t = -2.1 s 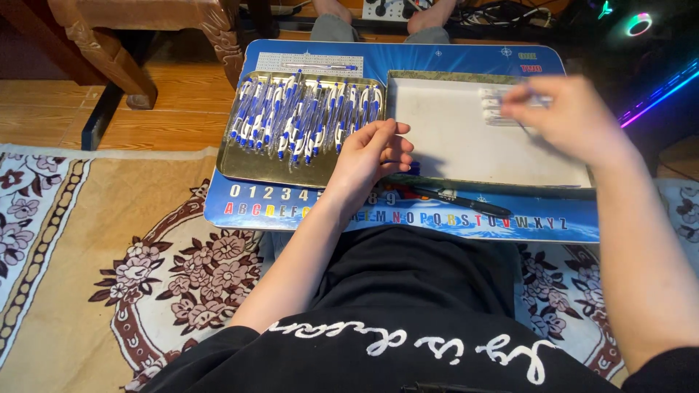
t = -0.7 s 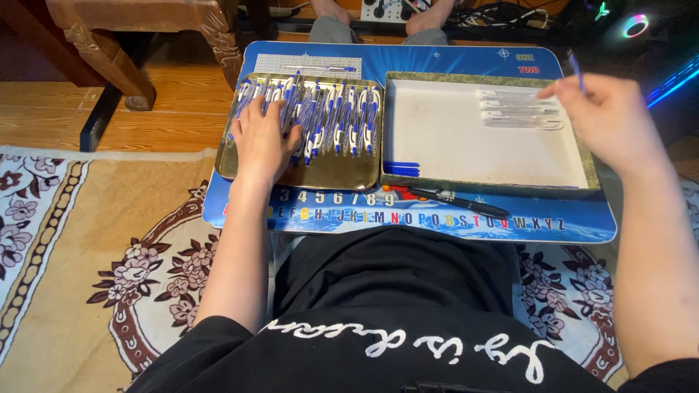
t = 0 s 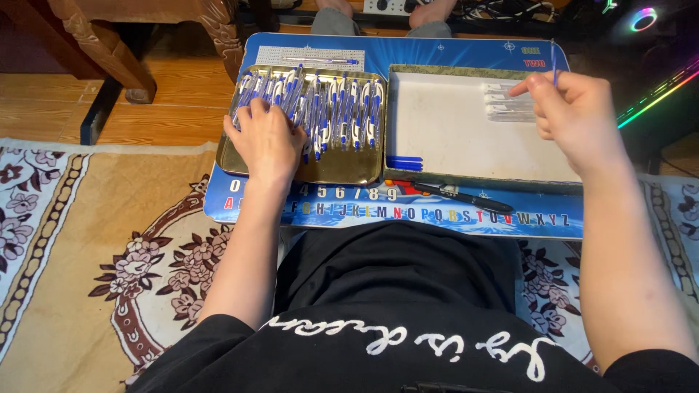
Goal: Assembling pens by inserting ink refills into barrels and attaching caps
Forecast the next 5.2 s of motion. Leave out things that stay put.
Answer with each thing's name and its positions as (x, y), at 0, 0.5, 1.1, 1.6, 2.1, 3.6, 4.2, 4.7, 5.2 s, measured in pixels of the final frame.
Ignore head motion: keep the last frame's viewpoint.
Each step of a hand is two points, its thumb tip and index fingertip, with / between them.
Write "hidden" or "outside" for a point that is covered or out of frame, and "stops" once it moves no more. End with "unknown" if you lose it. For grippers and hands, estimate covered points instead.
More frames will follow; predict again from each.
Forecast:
thin blue ink refill: (555, 76) (533, 86) (532, 79) (488, 107) (457, 126) (490, 114) (515, 103) (430, 127) hidden
clear pen barrel with white clip: hidden hidden (337, 60) (393, 90) (413, 106) (412, 124) (414, 133) stops
blue pen plunger cap: hidden hidden hidden (348, 92) (373, 84) (447, 94) (462, 97) hidden hidden
left hand: (298, 130)/(278, 122) (298, 134)/(284, 134) (323, 83)/(322, 75) (383, 75)/(389, 76) (405, 86)/(407, 110) (435, 124)/(422, 110) (436, 136)/(432, 129) (423, 127)/(424, 129) (427, 129)/(428, 131)
right hand: (530, 79)/(513, 95) (513, 89)/(496, 103) (516, 72)/(486, 85) (468, 87)/(446, 90) (433, 110)/(420, 105) (456, 111)/(444, 80) (485, 78)/(470, 73) (413, 142)/(419, 144) (409, 149)/(411, 143)

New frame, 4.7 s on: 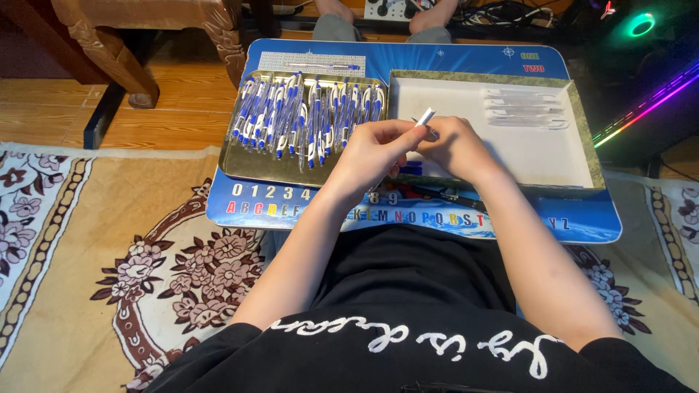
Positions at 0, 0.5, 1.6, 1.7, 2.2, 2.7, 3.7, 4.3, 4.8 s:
thin blue ink refill: (430, 131) hidden (493, 100) (493, 101) (522, 66) (593, 65) (545, 95) (536, 127) (515, 131)
clear pen barrel with white clip: (413, 131) (415, 133) (420, 107) (441, 89) (476, 56) (558, 55) (529, 96) (526, 131) (519, 134)
left hand: (423, 131)/(424, 133) (427, 134)/(428, 135) (402, 116)/(406, 106) (411, 123)/(416, 111) (414, 128)/(424, 122) (416, 135)/(425, 128) (413, 129)/(422, 125) stops
right hand: (413, 146)/(419, 148) (409, 152)/(411, 147) (464, 91)/(434, 86) (456, 91)/(436, 76) (482, 50)/(472, 50) (563, 41)/(560, 53) (522, 104)/(524, 95) (527, 137)/(527, 133) (502, 137)/(501, 128)

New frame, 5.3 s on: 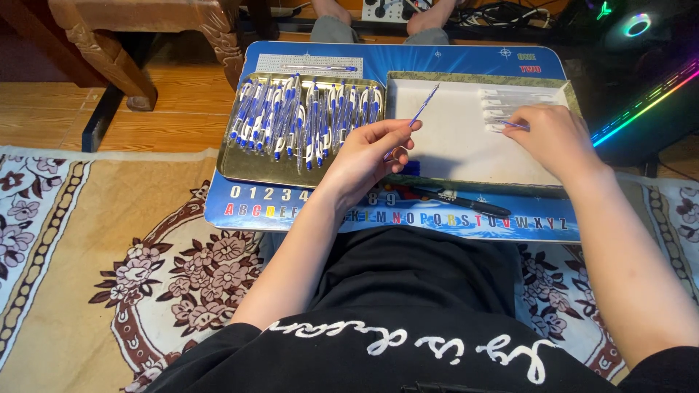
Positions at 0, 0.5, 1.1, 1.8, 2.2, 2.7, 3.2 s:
thin blue ink refill: (518, 127) (515, 96) (431, 75) (417, 91) (422, 87) (500, 79) (547, 158)
thin blue ink refill: (416, 117) (419, 120) (409, 126) (401, 129) (398, 126) (453, 112) (540, 177)
left hand: (412, 131)/(422, 128) (416, 133)/(423, 127) (413, 133)/(420, 129) (411, 130)/(413, 130) (406, 124)/(407, 126) (410, 129)/(418, 126) (412, 139)/(423, 136)
right hand: (504, 131)/(512, 127) (477, 95)/(464, 108) (398, 86)/(400, 95) (389, 100)/(395, 110) (400, 100)/(399, 106) (443, 81)/(443, 73) (525, 175)/(527, 177)

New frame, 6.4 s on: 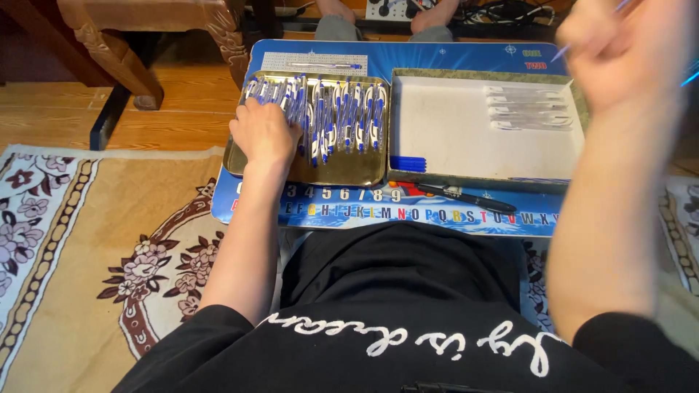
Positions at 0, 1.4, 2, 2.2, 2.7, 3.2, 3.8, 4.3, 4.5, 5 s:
thin blue ink refill: (590, 31) (468, 121) (457, 114) (448, 115) (434, 122) (455, 106) (465, 105) (470, 111) (464, 118) (501, 102)
clear pen barrel with white clip: hidden (425, 115) (400, 111) (391, 105) (396, 121) (412, 118) (419, 125) (409, 123) (410, 130) (416, 132)
blue pen plunger cap: hidden (453, 86) (420, 75) (394, 67) (368, 71) (404, 75) (420, 90) (437, 90) (440, 98) (464, 95)
left hand: (295, 125)/(274, 119) (420, 127)/(430, 125) (398, 109)/(401, 106) (388, 105)/(396, 104) (390, 101)/(387, 94) (418, 118)/(408, 101) (426, 128)/(417, 111) (421, 130)/(412, 117) (420, 136)/(411, 122) (429, 139)/(423, 132)
right hand: outside/(584, 4) (433, 110)/(428, 113) (460, 98)/(432, 107) (446, 103)/(425, 103) (429, 111)/(410, 111) (468, 93)/(439, 95) (473, 92)/(442, 91) (452, 103)/(440, 88) (440, 105)/(433, 98) (487, 77)/(474, 74)

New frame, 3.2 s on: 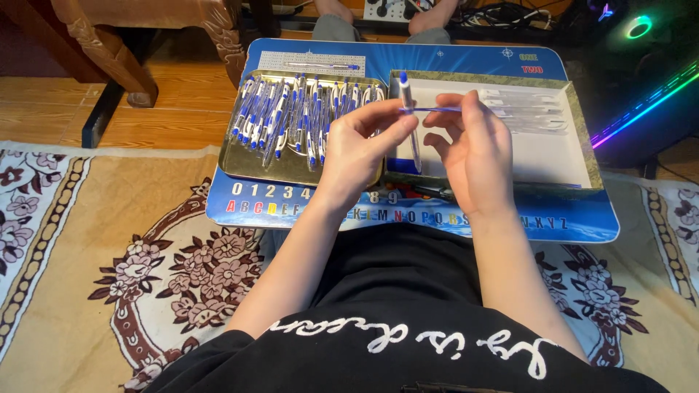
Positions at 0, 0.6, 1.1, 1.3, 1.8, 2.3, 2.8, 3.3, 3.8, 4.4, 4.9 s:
thin blue ink refill: (453, 109) (463, 108) (468, 114) (462, 122) (499, 106) (450, 125) (415, 141) (426, 133) (455, 103) (562, 64) (577, 74)
clear pen barrel with white clip: (411, 120) (417, 128) (407, 126) (407, 132) (414, 135) (392, 113) (393, 113) (385, 124) (437, 84) (542, 65) (539, 66)
blue pen plunger cap: (403, 77) (419, 93) (436, 93) (439, 101) (463, 98) (422, 134) (405, 160) stops
thin blue ink refill: hidden hidden hidden hidden hidden hidden hidden hidden (413, 104) (396, 104) (394, 103)
left hand: (416, 121)/(406, 103) (424, 131)/(415, 114) (419, 133)/(410, 119) (418, 138)/(409, 124) (427, 142)/(421, 134) (394, 114)/(399, 117) (393, 114)/(401, 116) (372, 101)/(380, 95) (404, 122)/(412, 115) (388, 118)/(402, 113) (388, 119)/(399, 114)
right hand: (467, 97)/(438, 98) (472, 96)/(441, 94) (450, 106)/(438, 91) (438, 108)/(432, 100) (486, 80)/(473, 77) (432, 137)/(428, 129) (403, 156)/(404, 154) (411, 135)/(392, 129) (428, 93)/(416, 84) (561, 17)/(543, 26) (545, 68)/(532, 81)

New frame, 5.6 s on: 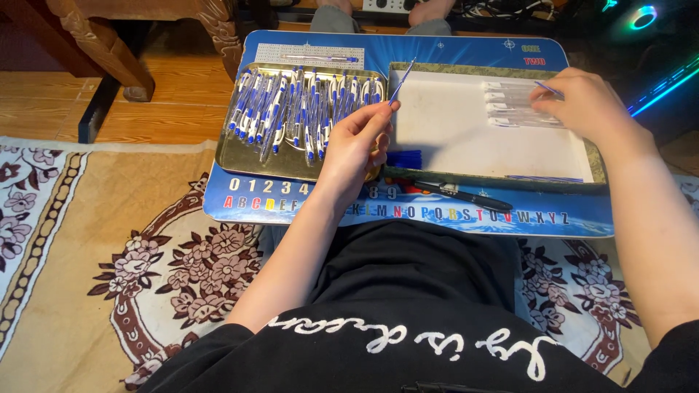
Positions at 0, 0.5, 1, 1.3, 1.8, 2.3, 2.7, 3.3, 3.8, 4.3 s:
thin blue ink refill: (552, 91) (553, 80) (459, 89) (438, 78) (424, 96) (419, 93) (486, 87) (550, 149) (542, 155) (528, 157)
clear pen barrel with white clip: (537, 96) (532, 85) stops
thin blue ink refill: (395, 96) (397, 97) (407, 111) (404, 111) (402, 109) (382, 112) (462, 106) (531, 170) (531, 173) hidden
left hand: (389, 111)/(398, 106) (393, 110)/(401, 109) (405, 119)/(412, 121) (405, 120)/(408, 124) (401, 119)/(407, 123) (384, 112)/(385, 119) (410, 134)/(412, 129) (417, 147)/(425, 145) (342, 118)/(351, 110) (293, 127)/(281, 99)
right hand: (539, 105)/(532, 102) (539, 89)/(537, 87) (428, 78)/(414, 79) (409, 65)/(407, 69) (395, 80)/(399, 92) (391, 73)/(385, 86) (446, 93)/(443, 92) (528, 168)/(529, 174) (516, 185)/(520, 178) (499, 176)/(511, 172)

